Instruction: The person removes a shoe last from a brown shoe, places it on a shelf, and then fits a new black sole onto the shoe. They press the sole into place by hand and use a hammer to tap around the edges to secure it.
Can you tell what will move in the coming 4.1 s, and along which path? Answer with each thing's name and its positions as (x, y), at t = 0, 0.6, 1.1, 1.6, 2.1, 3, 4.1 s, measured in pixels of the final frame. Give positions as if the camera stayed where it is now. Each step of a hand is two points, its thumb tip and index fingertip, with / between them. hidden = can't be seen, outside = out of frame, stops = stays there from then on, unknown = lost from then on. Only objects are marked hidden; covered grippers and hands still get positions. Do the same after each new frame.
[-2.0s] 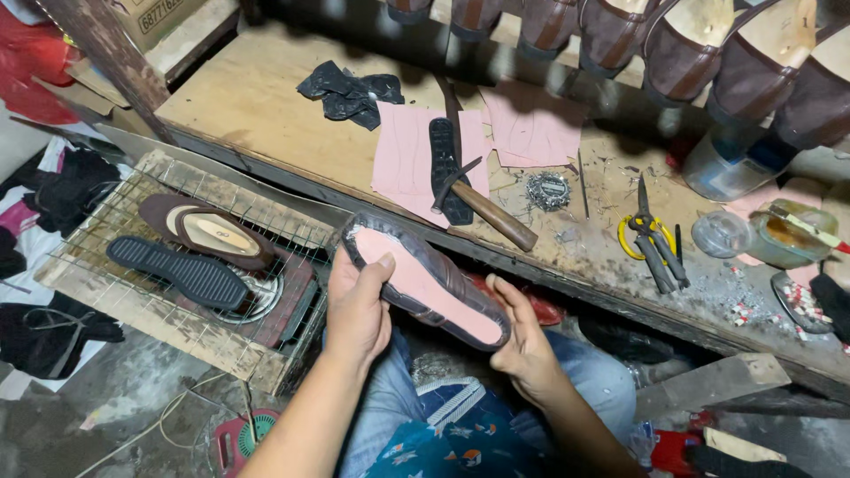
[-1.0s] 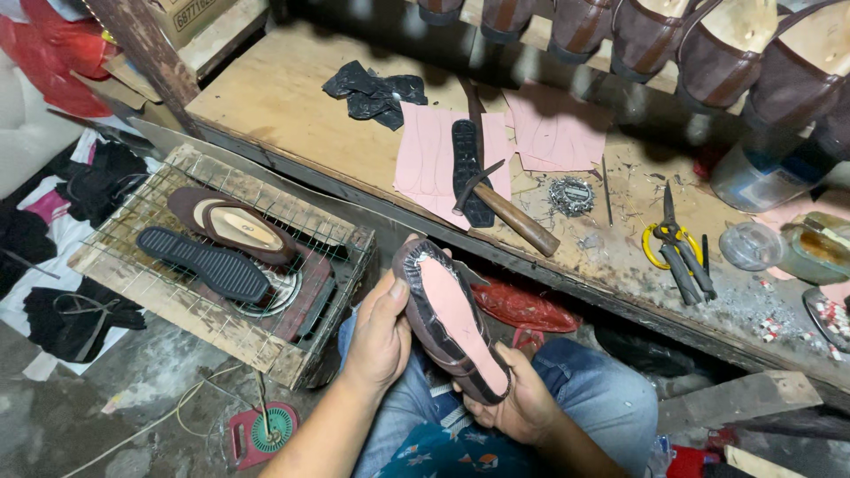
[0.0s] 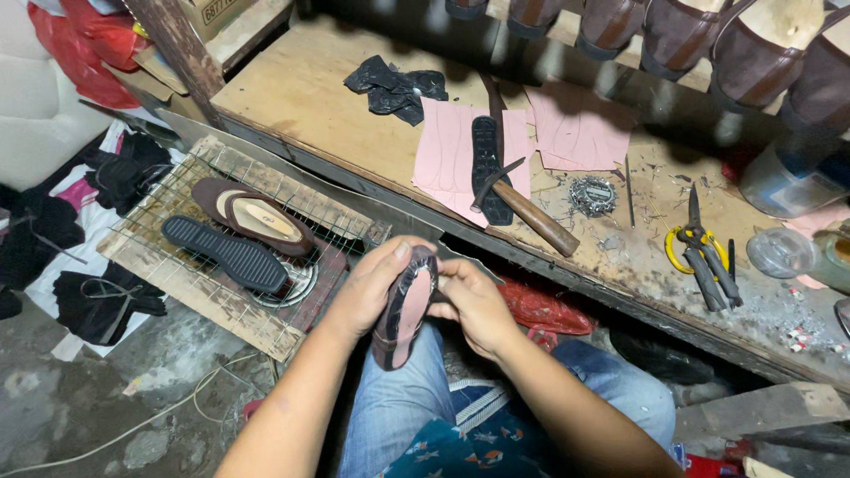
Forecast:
brown shoe on a last: (405, 308) (389, 305) (391, 300) (398, 301) (389, 292) (369, 307) (365, 312)
left hand: (402, 246)/(429, 253) (367, 238)/(391, 233) (378, 240)/(395, 233) (395, 262)/(402, 236) (386, 267)/(383, 228) (355, 284)/(352, 243) (353, 312)/(360, 265)
right hand: (439, 278)/(430, 269) (411, 288)/(412, 259) (413, 278)/(416, 258) (418, 281)/(423, 261) (408, 282)/(413, 260) (381, 292)/(393, 254) (375, 301)/(374, 269)

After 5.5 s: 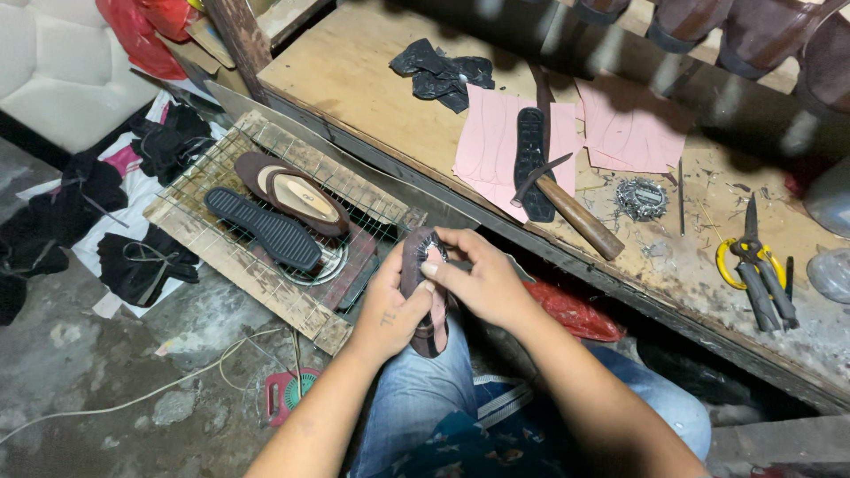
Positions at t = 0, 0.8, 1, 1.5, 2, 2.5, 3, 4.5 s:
brown shoe on a last: (425, 292) (425, 294) (426, 293) (428, 290) (425, 290) (396, 282) (428, 279) (444, 298)
left hand: (430, 285)/(427, 239) (430, 287)/(427, 247) (433, 292)/(428, 243) (439, 288)/(439, 245) (430, 296)/(429, 236) (351, 234)/(363, 228) (381, 246)/(391, 218) (441, 302)/(432, 241)
right hand: (432, 270)/(435, 235) (429, 262)/(435, 242) (434, 273)/(435, 239) (439, 275)/(441, 235) (433, 279)/(436, 233) (426, 362)/(435, 295) (465, 364)/(474, 303) (481, 368)/(463, 325)

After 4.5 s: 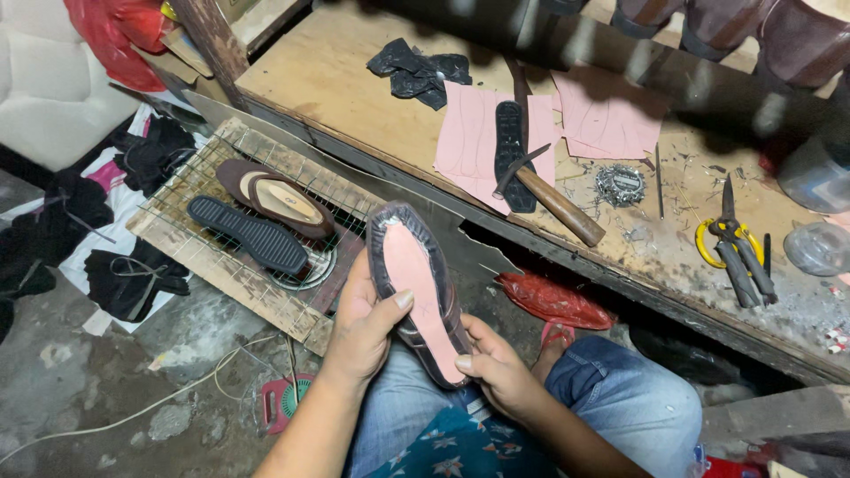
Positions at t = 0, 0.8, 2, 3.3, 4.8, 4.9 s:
brown shoe on a last: (417, 292) (432, 290) (264, 203) (233, 156) (261, 181) (261, 181)
brown shoe on a last: (275, 198) (275, 198) (275, 198) (150, 282) (439, 325) (446, 341)
left hand: (408, 295)/(399, 235) (355, 249)/(357, 228) (136, 247)/(136, 233) (107, 303)/(147, 280) (399, 317)/(410, 296) (406, 333)/(415, 312)
right hand: (459, 360)/(441, 319) (467, 322)/(448, 288) (243, 229)/(258, 201) (226, 169)/(232, 135) (462, 376)/(466, 296) (466, 394)/(470, 312)

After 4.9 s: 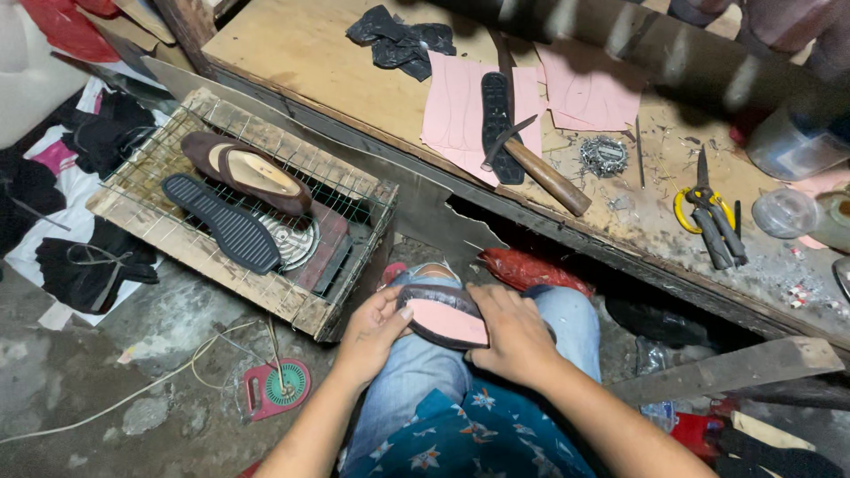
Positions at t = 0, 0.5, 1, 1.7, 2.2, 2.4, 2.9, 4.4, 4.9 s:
brown shoe on a last: (444, 316) (480, 320) (480, 305) (478, 303) (468, 322) stops
black ribbed sole: (222, 223) (222, 223) (222, 223) (222, 223) (222, 223) (222, 223) (222, 223) (104, 343) (179, 361)
black ribbed sole: (499, 127) (499, 127) (499, 127) (502, 123) (442, 199) (399, 248) (375, 256) (215, 167) (231, 194)
wooden-handled hammer: (539, 171) (530, 158) (543, 135) (567, 139) stops
left hand: (409, 309)/(416, 289) (418, 304)/(427, 282) (413, 289)/(421, 275) (396, 272)/(403, 265) (376, 217)/(407, 206) (345, 224)/(351, 197) (257, 250)/(307, 216) outside (37, 357)/(32, 352)
right hand: (467, 361)/(468, 286) (532, 194)/(546, 164) (546, 135)/(566, 115) (494, 159)/(513, 137) (517, 186)/(494, 184) (477, 230)/(461, 222) (441, 257)/(430, 234) (191, 166)/(187, 159) (229, 206)/(223, 207)

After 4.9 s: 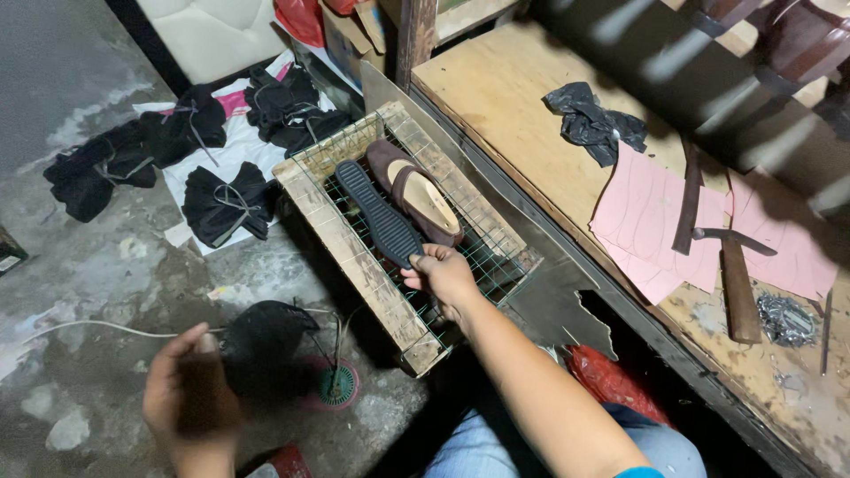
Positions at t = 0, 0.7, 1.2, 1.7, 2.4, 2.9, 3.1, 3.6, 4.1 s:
brown shoe on a last: outside outside outside (661, 466) (614, 442) (608, 438) (607, 438) (604, 435) (588, 415)
black ribbed sole: (266, 348) (476, 413) outside outside (549, 411) (546, 411) (546, 409) (544, 413) (538, 353)
black ribbed sole: (380, 215) (387, 239) stops
left hand: (206, 342)/(202, 333) (373, 370)/(419, 361) (633, 470)/(617, 429) (664, 444)/(660, 382) (654, 465)/(641, 379) (642, 444)/(633, 375) (639, 437)/(631, 371) (629, 421)/(626, 370) (567, 318)/(572, 318)
right hand: (407, 249)/(399, 247) outside/(551, 469) outside outside (617, 461)/(605, 436) (616, 452)/(606, 434) (615, 451)/(605, 432) (612, 448)/(600, 430) outside/(618, 412)

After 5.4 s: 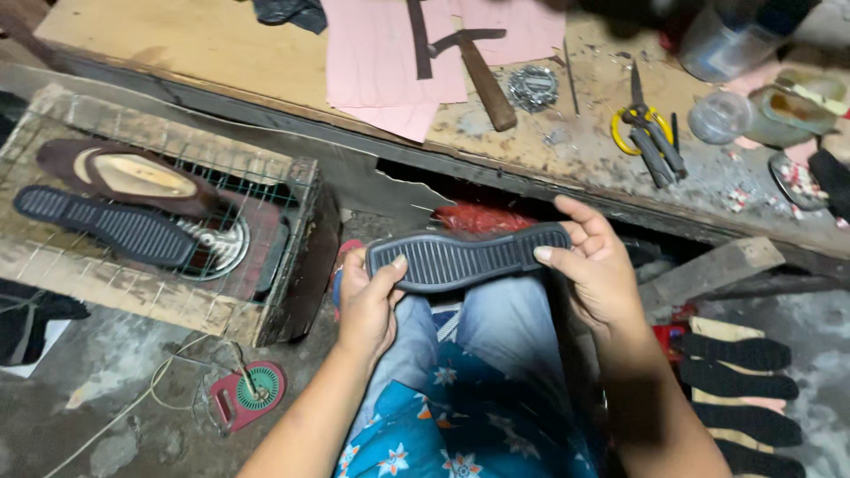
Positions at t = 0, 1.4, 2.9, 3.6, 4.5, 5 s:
brown shoe on a last: (467, 268) (461, 280) (412, 271) (414, 273) (481, 244) (482, 241)
black ribbed sole: (467, 258) (451, 303) (430, 299) (428, 300) (496, 268) (500, 270)
left hand: (396, 261)/(383, 246) (477, 262)/(452, 265) (418, 206)/(446, 208) (413, 214)/(440, 215) (492, 282)/(483, 216) (496, 277)/(492, 228)
right hand: (543, 254)/(556, 204) (520, 313)/(528, 279) (466, 275)/(473, 244) (456, 277)/(467, 241) (504, 275)/(504, 246) (502, 276)/(509, 254)

